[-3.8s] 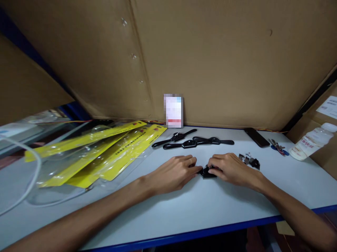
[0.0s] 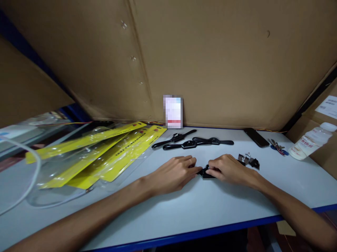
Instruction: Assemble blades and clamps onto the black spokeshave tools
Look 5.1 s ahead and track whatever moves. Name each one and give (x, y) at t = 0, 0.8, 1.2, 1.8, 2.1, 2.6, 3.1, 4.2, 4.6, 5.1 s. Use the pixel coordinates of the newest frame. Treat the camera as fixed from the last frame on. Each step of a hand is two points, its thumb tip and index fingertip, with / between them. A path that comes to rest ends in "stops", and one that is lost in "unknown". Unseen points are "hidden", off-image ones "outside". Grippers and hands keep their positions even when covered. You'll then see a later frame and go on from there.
right hand: (208, 171)/(214, 176) (209, 170)/(214, 175) (211, 171)/(207, 166) (212, 168)/(205, 165) (209, 169)/(214, 174) (212, 170)/(206, 169) (213, 166)/(207, 165) (210, 169)/(209, 169) (213, 173)/(211, 172) (211, 172)/(213, 171)

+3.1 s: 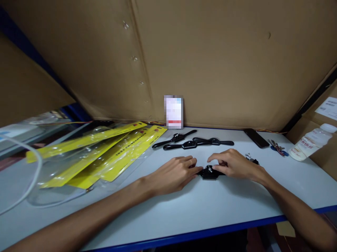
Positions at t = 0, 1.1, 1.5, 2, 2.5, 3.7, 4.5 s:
black spokeshave: (211, 174) (210, 175) (210, 176) (210, 175) (210, 175) (204, 163) (206, 162)
small silver thumbscrew: (210, 169) (210, 170) (211, 172) (210, 170) (211, 170) (203, 159) (205, 159)
left hand: (196, 174)/(201, 172) (197, 174)/(201, 172) (198, 175)/(201, 173) (197, 175)/(203, 172) (197, 174)/(202, 172) (191, 163)/(195, 163) (194, 163)/(198, 160)
right hand: (213, 167)/(207, 165) (211, 169)/(209, 169) (213, 173)/(211, 172) (211, 172)/(213, 172) (211, 171)/(215, 172) (233, 141)/(230, 138) (222, 161)/(218, 162)

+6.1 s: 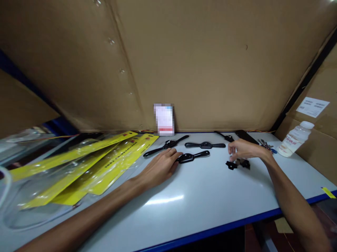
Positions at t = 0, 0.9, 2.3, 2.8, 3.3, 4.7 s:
black spokeshave: (186, 158) (199, 171) (198, 171) (199, 171) (197, 171) (201, 173)
black clamp plate: (231, 165) (201, 167) (213, 154) stops
flat steel blade: hidden hidden hidden (237, 152) (237, 152) (200, 170)
left hand: (176, 161)/(183, 156) (188, 173)/(195, 169) (187, 172)/(194, 169) (188, 172)/(194, 169) (187, 173)/(193, 167) (185, 174)/(188, 174)
right hand: (232, 160)/(232, 156) (201, 164)/(201, 165) (231, 158)/(227, 156) (235, 146)/(233, 151) (237, 149)/(234, 151) (201, 166)/(201, 169)

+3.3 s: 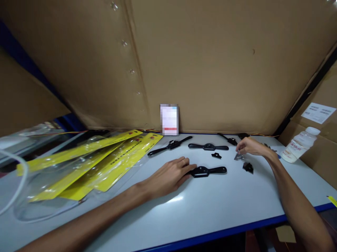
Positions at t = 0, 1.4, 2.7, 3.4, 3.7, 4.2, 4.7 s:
black clamp plate: (216, 155) (216, 155) (216, 155) (206, 168) (202, 171) stops
flat steel blade: (240, 155) (203, 171) (202, 171) (202, 171) hidden hidden hidden
left hand: (190, 173)/(196, 168) (188, 175)/(190, 175) stops
right hand: (241, 152)/(237, 154) (204, 167)/(204, 170) (229, 147)/(227, 150) (208, 163)/(210, 166) (204, 167)/(204, 171) (234, 147)/(233, 150) (244, 156)/(244, 156)

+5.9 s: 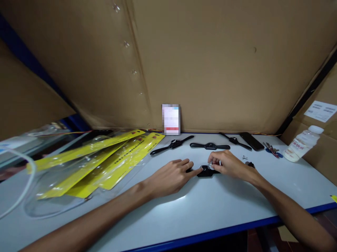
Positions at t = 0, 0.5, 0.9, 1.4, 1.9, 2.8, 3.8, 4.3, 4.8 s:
left hand: (187, 175)/(202, 169) (187, 175)/(203, 169) (187, 176)/(203, 169) (190, 173)/(196, 170) (188, 173)/(191, 175) (193, 174)/(198, 171) stops
right hand: (213, 165)/(209, 166) (210, 166)/(204, 165) (210, 165)/(203, 167) (207, 167)/(202, 170) (206, 166)/(206, 173) (208, 166)/(205, 168) (208, 166)/(202, 168) (207, 169)/(206, 168) (206, 165)/(205, 166)

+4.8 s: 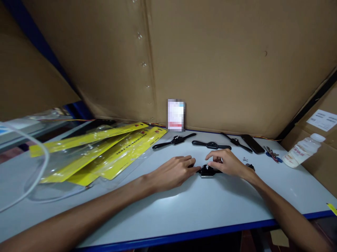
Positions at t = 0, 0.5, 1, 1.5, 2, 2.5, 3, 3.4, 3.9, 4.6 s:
right hand: (207, 164)/(207, 164) (206, 163)/(211, 169) (205, 164)/(213, 171) (206, 167)/(213, 172) (205, 168)/(210, 172) (205, 165)/(209, 173) (205, 165)/(207, 172) (205, 165)/(210, 173) (205, 165)/(206, 171) (209, 170)/(205, 167)

